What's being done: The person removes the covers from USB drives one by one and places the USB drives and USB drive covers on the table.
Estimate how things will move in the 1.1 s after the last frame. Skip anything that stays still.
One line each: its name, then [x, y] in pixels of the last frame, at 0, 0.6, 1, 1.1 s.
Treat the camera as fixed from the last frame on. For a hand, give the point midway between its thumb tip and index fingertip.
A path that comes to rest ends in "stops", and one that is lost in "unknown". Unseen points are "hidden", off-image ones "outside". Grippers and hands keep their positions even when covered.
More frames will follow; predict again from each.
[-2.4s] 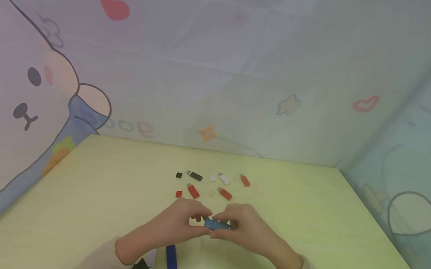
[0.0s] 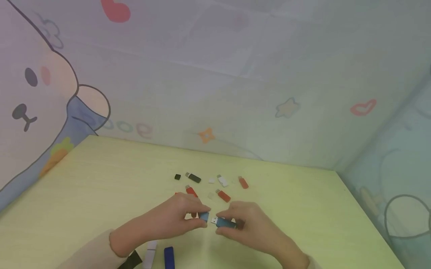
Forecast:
teal USB drive: [224, 223] [247, 203] [253, 190] [254, 187]
teal USB cover: [203, 217] [210, 200] [221, 185] [224, 182]
left hand: [206, 219] [207, 204] [215, 187] [217, 186]
right hand: [215, 222] [237, 202] [244, 189] [245, 187]

